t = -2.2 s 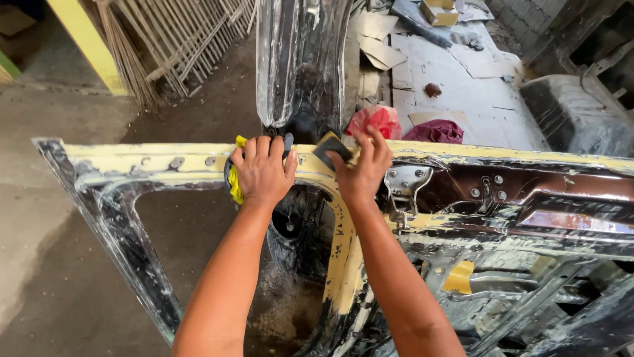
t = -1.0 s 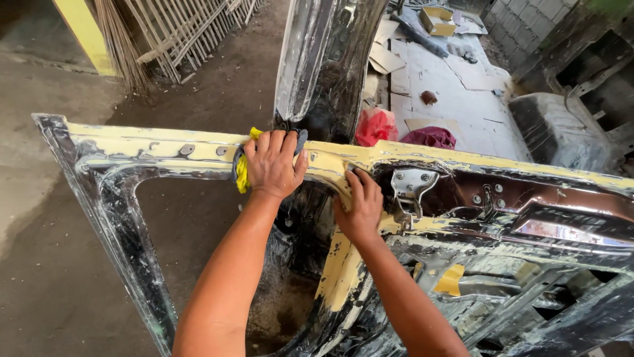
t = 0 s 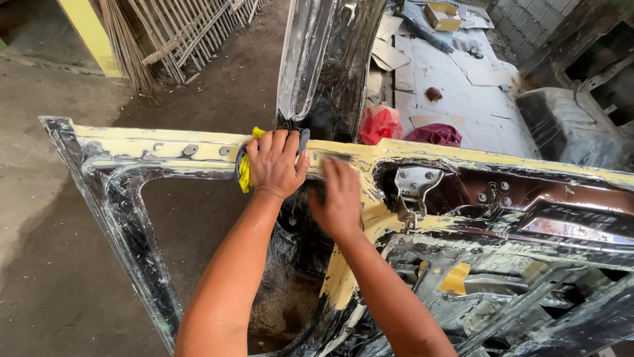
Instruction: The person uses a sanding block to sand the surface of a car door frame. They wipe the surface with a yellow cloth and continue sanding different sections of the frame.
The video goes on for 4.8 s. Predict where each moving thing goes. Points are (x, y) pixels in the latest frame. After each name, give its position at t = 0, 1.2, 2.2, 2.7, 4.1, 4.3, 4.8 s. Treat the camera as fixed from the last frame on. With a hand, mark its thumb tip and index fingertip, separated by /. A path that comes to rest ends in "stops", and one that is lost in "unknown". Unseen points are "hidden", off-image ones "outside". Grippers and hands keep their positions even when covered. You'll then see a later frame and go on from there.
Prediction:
dark sanding block: (336, 164) (357, 175) (353, 169) (345, 165) (357, 176) (317, 164) (319, 164)
right hand: (319, 187)/(333, 156) (337, 192)/(351, 166) (331, 189)/(351, 162) (323, 186)/(342, 157) (339, 195)/(356, 168) (304, 186)/(311, 155) (308, 189)/(317, 156)

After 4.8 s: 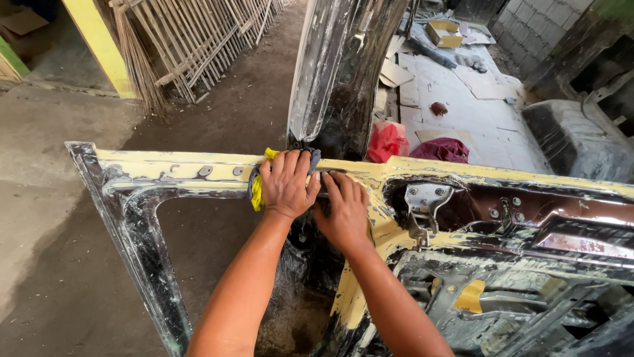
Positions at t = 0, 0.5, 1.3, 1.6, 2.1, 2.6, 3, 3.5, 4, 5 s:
dark sanding block: (330, 180) (329, 179) (352, 168) (376, 176) (378, 171) (345, 169) (371, 169) (339, 167) (331, 163) (343, 184)
right hand: (319, 205)/(327, 174) (319, 202)/(326, 172) (321, 199)/(357, 164) (345, 199)/(374, 172) (338, 197)/(377, 168) (313, 204)/(351, 164) (328, 200)/(373, 165) (314, 213)/(344, 165) (304, 215)/(326, 168) (327, 220)/(340, 181)

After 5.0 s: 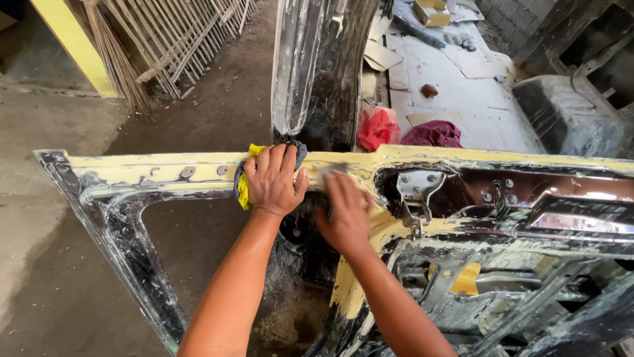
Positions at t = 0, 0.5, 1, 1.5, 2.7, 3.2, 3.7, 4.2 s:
dark sanding block: (333, 175) (353, 195) (361, 212) (366, 238) (376, 223) (375, 227) (366, 222) (356, 242)
yellow and grey cloth: (250, 176) (252, 175) (281, 175) (313, 173) (310, 187) (308, 192) (308, 185) (310, 185)
left hand: (306, 167)/(293, 145) (308, 168)/(295, 146) (332, 189)/(320, 159) (361, 183)/(362, 173) (369, 182)/(357, 177) (367, 180)/(356, 178) (369, 175)/(357, 172) (369, 173)/(357, 172)
right hand: (319, 212)/(330, 172) (338, 226)/(349, 196) (344, 238)/(354, 210) (361, 264)/(363, 237) (367, 254)/(367, 227) (368, 263)/(364, 234) (369, 256)/(363, 229) (366, 267)/(358, 239)

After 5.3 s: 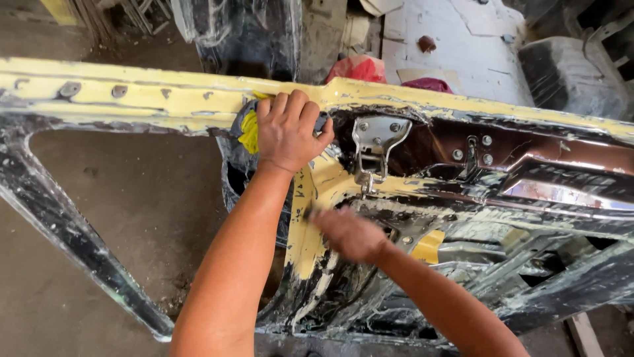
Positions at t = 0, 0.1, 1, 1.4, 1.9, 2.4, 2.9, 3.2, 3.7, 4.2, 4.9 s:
dark sanding block: (313, 213) (310, 227) (321, 211) (309, 229) (304, 217) (303, 234) (304, 244) (327, 207) (327, 193) (319, 187) (315, 214)
yellow and grey cloth: (252, 128) (252, 125) (254, 122) (255, 124) (253, 122) (252, 121) (256, 121) (302, 160) (299, 237) (311, 250) (285, 248)
left hand: (328, 118)/(313, 113) (328, 118)/(312, 114) (330, 115)/(313, 110) (329, 114)/(313, 110) (328, 115)/(313, 110) (327, 112)/(311, 107) (333, 111)/(317, 105) (332, 166)/(322, 157) (303, 236)/(297, 234) (299, 245)/(296, 239) (277, 240)/(278, 235)
right hand: (327, 242)/(318, 215) (327, 246)/(311, 224) (330, 236)/(317, 216) (328, 236)/(313, 223) (311, 246)/(299, 225) (320, 250)/(298, 241) (320, 257)/(301, 246) (330, 224)/(318, 214) (335, 206)/(319, 193) (330, 200)/(307, 184) (331, 231)/(307, 214)

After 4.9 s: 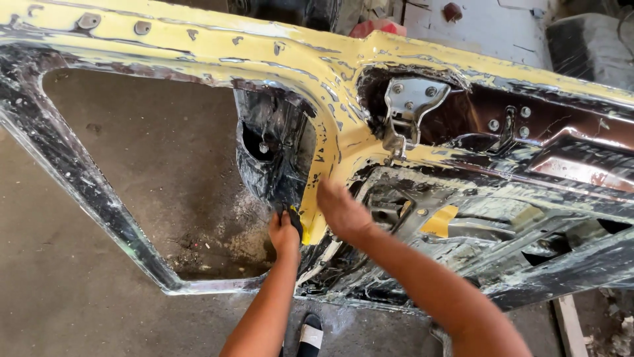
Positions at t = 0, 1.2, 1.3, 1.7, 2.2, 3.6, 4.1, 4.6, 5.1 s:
dark sanding block: (328, 188) (406, 165) (408, 165) (414, 165) (432, 171) (380, 162) (449, 170) (376, 165) (390, 168)
yellow and grey cloth: (292, 221) (363, 165) (366, 165) (397, 87) (358, 58) (365, 109) (365, 106) (369, 109) (366, 112)
left hand: (285, 212)/(287, 208) (385, 178)/(363, 148) (384, 185)/(365, 152) (424, 113)/(396, 69) (365, 68)/(358, 40) (364, 115)/(361, 106) stops
right hand: (343, 207)/(320, 188) (381, 190)/(408, 162) (380, 191)/(406, 163) (379, 184)/(414, 161) (384, 182)/(419, 162) (356, 187)/(385, 158) (396, 173)/(437, 159) (353, 181)/(389, 156) (360, 188)/(389, 161)

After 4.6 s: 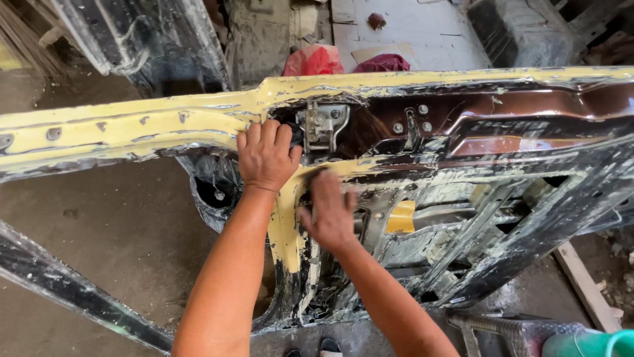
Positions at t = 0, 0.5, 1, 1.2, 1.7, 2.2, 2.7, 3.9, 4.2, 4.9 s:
dark sanding block: (321, 179) (337, 179) (377, 172) (323, 180) (304, 182) (307, 181) (309, 179) (363, 169) (293, 183) (334, 165)
right hand: (305, 200)/(329, 169) (316, 204)/(335, 172) (339, 193)/(364, 167) (296, 208)/(315, 176) (287, 216)/(301, 181) (294, 209)/(307, 176) (295, 209)/(303, 178) (333, 197)/(349, 168) (288, 211)/(292, 179) (321, 188)/(326, 166)

